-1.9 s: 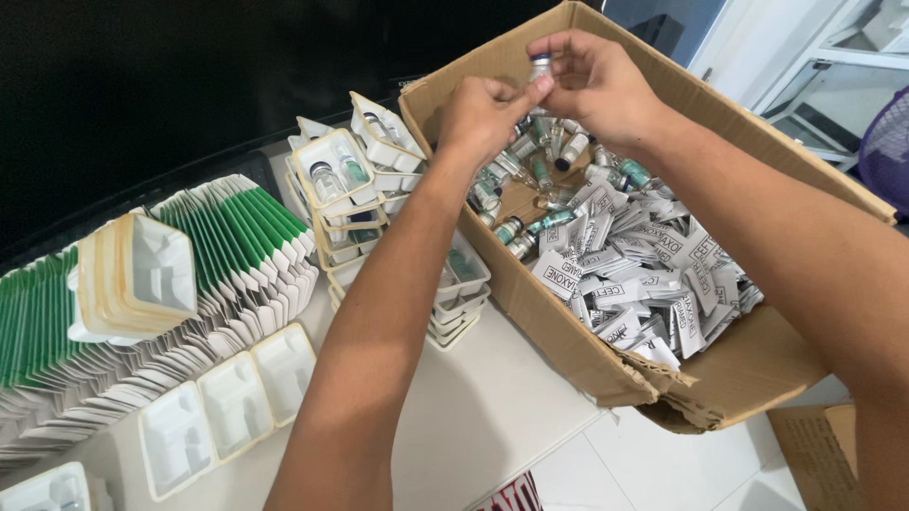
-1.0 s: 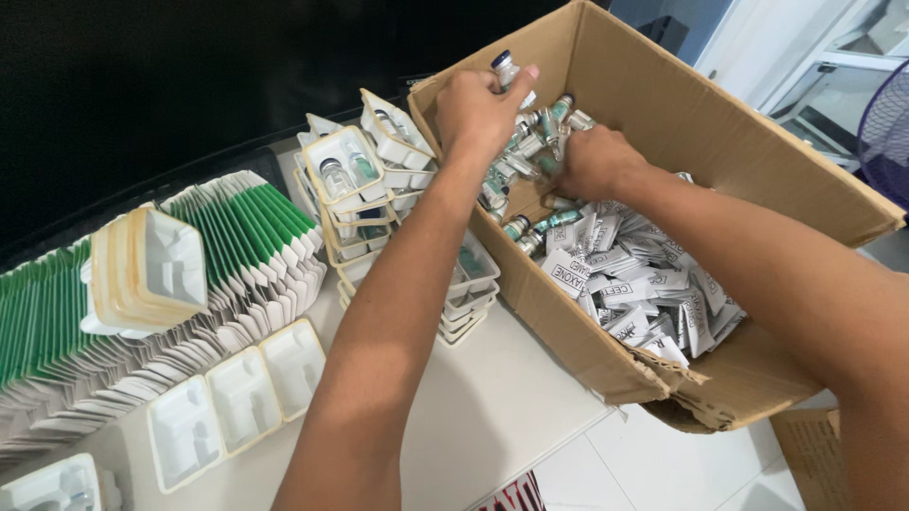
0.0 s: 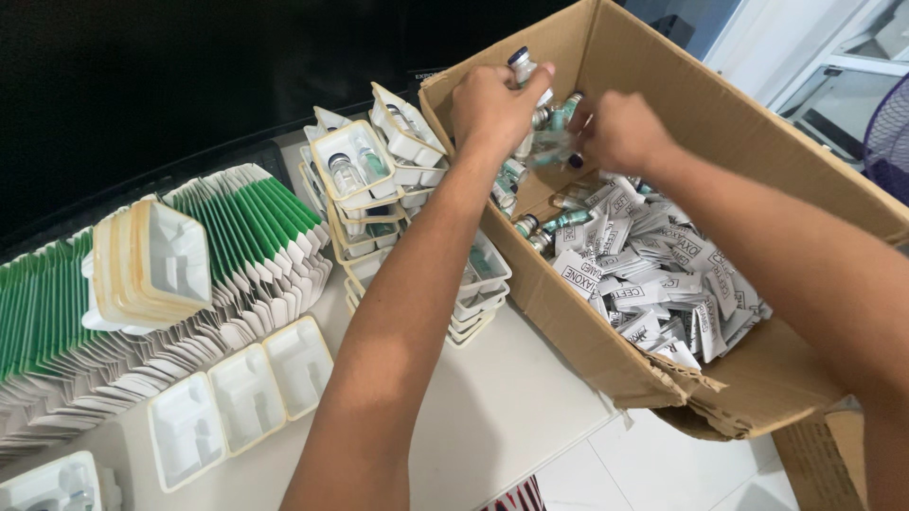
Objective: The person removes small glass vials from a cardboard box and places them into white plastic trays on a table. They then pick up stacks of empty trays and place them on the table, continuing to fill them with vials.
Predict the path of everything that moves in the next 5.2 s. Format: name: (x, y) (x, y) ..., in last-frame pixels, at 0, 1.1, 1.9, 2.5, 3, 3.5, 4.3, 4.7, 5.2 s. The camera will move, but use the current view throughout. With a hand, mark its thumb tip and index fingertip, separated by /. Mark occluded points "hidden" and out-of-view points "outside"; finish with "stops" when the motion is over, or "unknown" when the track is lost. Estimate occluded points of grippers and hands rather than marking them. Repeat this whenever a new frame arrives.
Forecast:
blue-capped glass vial: (525, 70) (549, 97) (556, 105) (527, 84) (515, 80) (509, 71) outside (146, 316) (161, 439)
teal-labelled glass ampoule: hidden hidden hidden hidden hidden (574, 101) outside (436, 145) (250, 422)
teal-labelled glass ampoule: (557, 146) (601, 139) (602, 141) (571, 103) (558, 96) (554, 86) outside (271, 319) (198, 463)
teal-labelled glass ampoule: hidden (582, 143) (576, 149) (551, 123) (539, 118) (537, 112) (541, 1) (217, 362) hidden
left hand: (550, 68)/(529, 106) (602, 102)/(588, 92) (598, 119)/(581, 114) (561, 81)/(552, 76) (549, 74)/(538, 70) (544, 64)/(529, 67) outside (220, 275)/(214, 254) (187, 424)/(181, 419)
right hand: (582, 145)/(576, 130) (605, 94)/(603, 84) (592, 94)/(598, 77) (608, 90)/(602, 98) (560, 205)/(567, 198) (593, 85)/(592, 89) outside (498, 109)/(499, 103) (247, 366)/(229, 330)

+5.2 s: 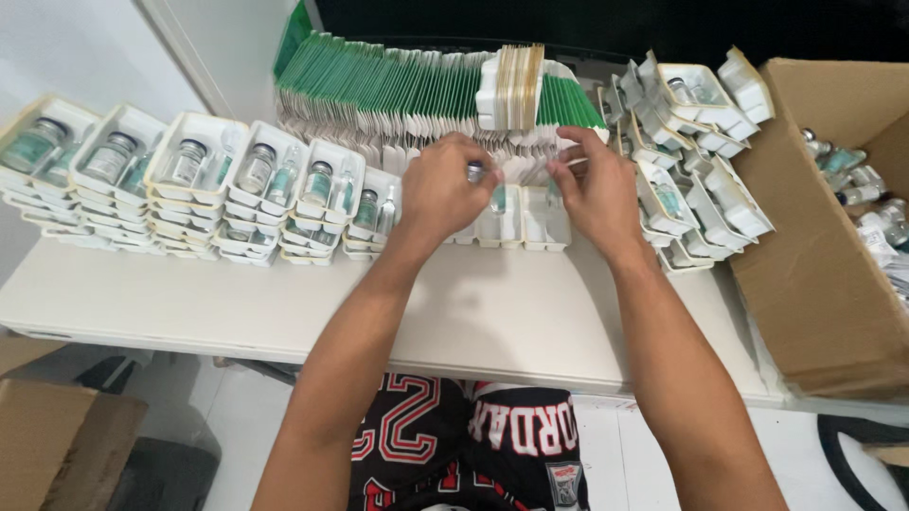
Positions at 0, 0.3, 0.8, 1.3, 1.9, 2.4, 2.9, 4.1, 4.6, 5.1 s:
blue-capped glass vial: (476, 173) (463, 174) hidden hidden hidden hidden (460, 170) (466, 190) stops
blue-capped glass vial: hidden hidden hidden hidden hidden hidden hidden (505, 186) (504, 175) (530, 211)
teal-labelled glass ampoule: (554, 189) (552, 201) (543, 222) stops
teal-labelled glass ampoule: (498, 197) (502, 193) (508, 185) (491, 203) (497, 217) stops
left hand: (497, 173)/(492, 170) (478, 170)/(470, 169) (517, 197)/(511, 188) (480, 171)/(463, 172) (485, 184)/(461, 191) (485, 185)/(460, 188) (484, 160)/(462, 165) (485, 178)/(490, 165) (491, 170)/(497, 160) (488, 170)/(491, 163)
right hand: (550, 163)/(559, 130) (553, 171)/(564, 138) (542, 187)/(548, 159) (499, 200)/(509, 155) (500, 208)/(510, 167) (519, 186)/(522, 164) (527, 175)/(524, 159) (506, 203)/(516, 175) (500, 215)/(517, 158) (521, 246)/(536, 196)

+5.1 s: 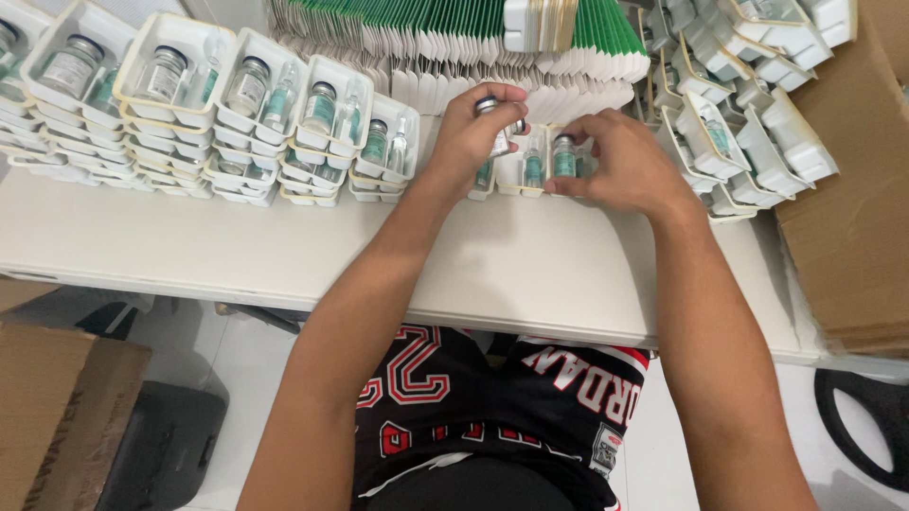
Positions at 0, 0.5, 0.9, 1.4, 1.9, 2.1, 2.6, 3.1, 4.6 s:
white plastic tray: (479, 185) (479, 185) (479, 185) (479, 185) (479, 185) (479, 185) (479, 185) (479, 185) (481, 160)
blue-capped glass vial: (493, 128) (497, 138) (496, 139) (498, 143) (471, 104) (467, 102) (497, 123) (484, 120) hidden
blue-capped glass vial: hidden (527, 130) (537, 128) (541, 127) (526, 153) (519, 157) (516, 166) stops
left hand: (521, 108)/(524, 100) (520, 132)/(534, 106) (535, 114)/(536, 110) (532, 106)/(543, 109) (505, 71)/(483, 91) (496, 66)/(485, 85) (491, 86)/(515, 77) (495, 113)/(485, 106) (517, 157)/(488, 133)
right hand: (552, 196)/(571, 140) (532, 146)/(547, 93) (557, 115)/(567, 107) (511, 163)/(579, 89) (512, 190)/(531, 107) (508, 195)/(530, 127) (516, 169)/(536, 122) (525, 170)/(537, 148) (540, 220)/(543, 136)

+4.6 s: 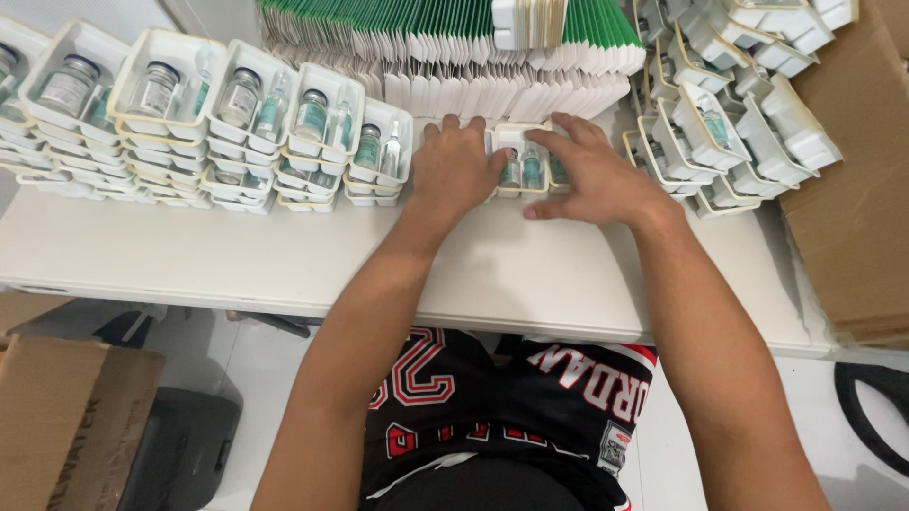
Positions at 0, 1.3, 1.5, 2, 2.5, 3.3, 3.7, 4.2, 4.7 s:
white plastic tray: (469, 162) (521, 157) (525, 156) (526, 154) stops
white plastic tray: (567, 163) (577, 161) (615, 127) (830, 122) (830, 104) (828, 87) (812, 93) stops
blue-capped glass vial: (558, 168) (568, 166) (605, 140) (863, 113) hidden hidden hidden hidden hidden
open cardboard box: (859, 185) (859, 185) (859, 185) (859, 185) (859, 185) (859, 185) outside outside outside
left hand: (507, 157)/(478, 133) (527, 122)/(505, 100) (521, 138)/(510, 105) (530, 136)/(513, 106) (533, 137)/(513, 105) (537, 136)/(515, 108) (540, 136)/(517, 107) (547, 140)/(521, 108) (516, 126)/(506, 105)
right hand: (533, 220)/(533, 134) (558, 204)/(562, 110) (594, 184)/(598, 85) (786, 141)/(813, 66) (892, 146)/(865, 131) (850, 101)/(868, 110) (893, 98)/outside (907, 111)/outside (900, 70)/outside

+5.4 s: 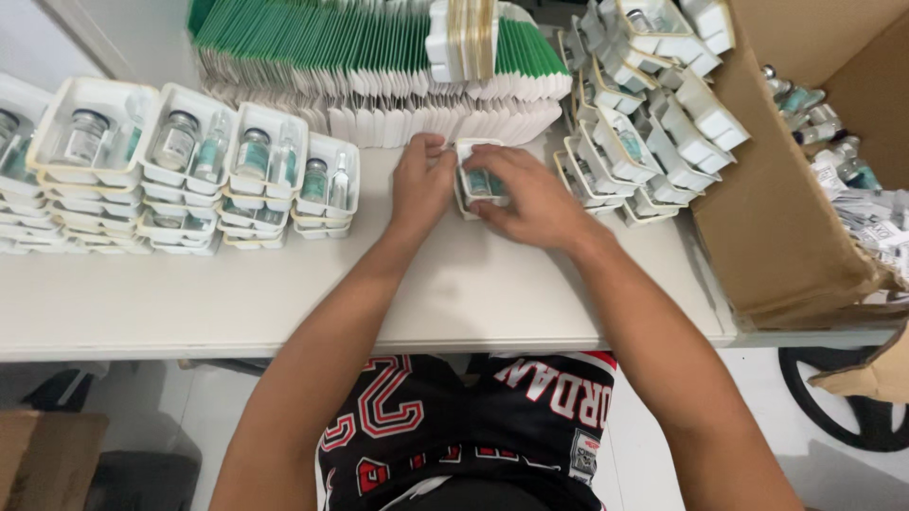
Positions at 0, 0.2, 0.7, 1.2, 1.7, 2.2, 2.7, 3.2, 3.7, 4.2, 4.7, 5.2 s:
stack of empty white trays: (463, 40) (463, 40) (463, 40) (463, 40) (463, 40) (463, 40) (458, 27) (495, 126) (461, 147) (447, 158) (448, 147) (451, 138)
white plastic tray: (481, 172) (476, 169) (520, 114) outside (660, 100) (641, 108) stops
white plastic tray: (476, 207) (475, 200) (506, 124) (638, 44) (649, 134) (634, 130) (634, 130) hidden hidden hidden hidden hidden
blue-capped glass vial: (477, 179) (492, 167) (529, 135) hidden hidden hidden hidden hidden hidden hidden hidden hidden
teal-labelled glass ampoule: (496, 182) (523, 159) (604, 89) outside (707, 102) hidden hidden hidden hidden hidden hidden hidden
left hand: (450, 147)/(440, 132) (462, 148)/(455, 146) (503, 118)/(490, 87) outside (690, 67)/(666, 34) (667, 46)/outside (465, 24)/outside (506, 174)/(433, 85) (474, 152)/(445, 94) (468, 147)/(453, 108) (473, 144)/(451, 96) (481, 149)/(444, 92)
right hand: (473, 210)/(467, 164) (461, 221)/(462, 158) (502, 171)/(524, 115) (513, 155)/(572, 92) (504, 153)/(538, 95) (494, 170)/(511, 117) (487, 167)/(490, 138) (535, 97)/(507, 71) (487, 135)/(488, 145) (469, 137)/(456, 152) (478, 132)/(471, 135) (482, 140)/(477, 142)

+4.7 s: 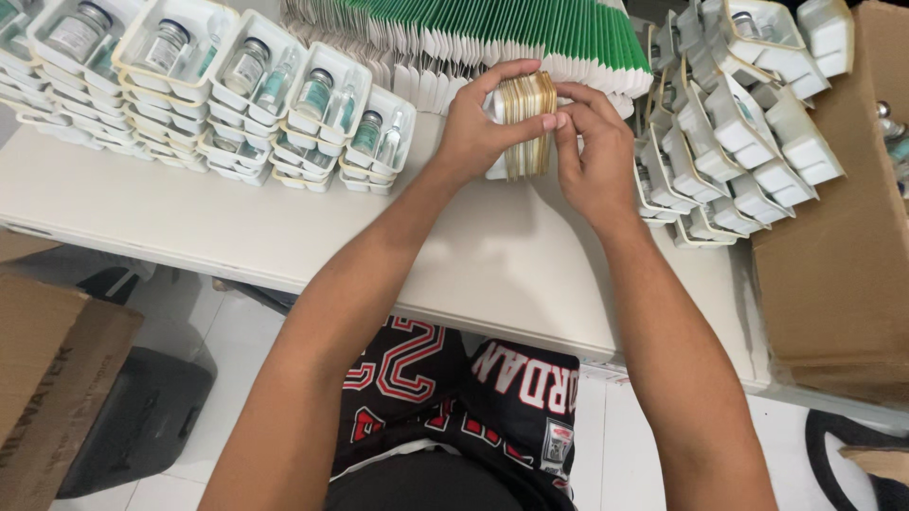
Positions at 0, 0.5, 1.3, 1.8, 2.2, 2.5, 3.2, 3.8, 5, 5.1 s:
stack of empty white trays: (521, 124) (526, 114) (529, 125) (530, 120) (529, 122) (530, 129) (531, 126) (527, 143) (527, 131) (531, 130)
left hand: (551, 124)/(539, 69) (558, 130)/(534, 63) (560, 129)/(535, 70) (558, 127)/(531, 71) (555, 122)/(534, 71) (558, 125)/(538, 77) (556, 116)/(530, 72) (547, 140)/(547, 86) (550, 130)/(537, 77) (551, 128)/(537, 74)
right hand: (560, 111)/(551, 114) (562, 121)/(555, 122) (560, 118)/(551, 121) (566, 118)/(560, 121) (564, 116)/(563, 118) (566, 118)/(566, 124) (565, 110)/(566, 116) (554, 127)/(560, 91) (564, 114)/(562, 121) (568, 111)/(571, 114)

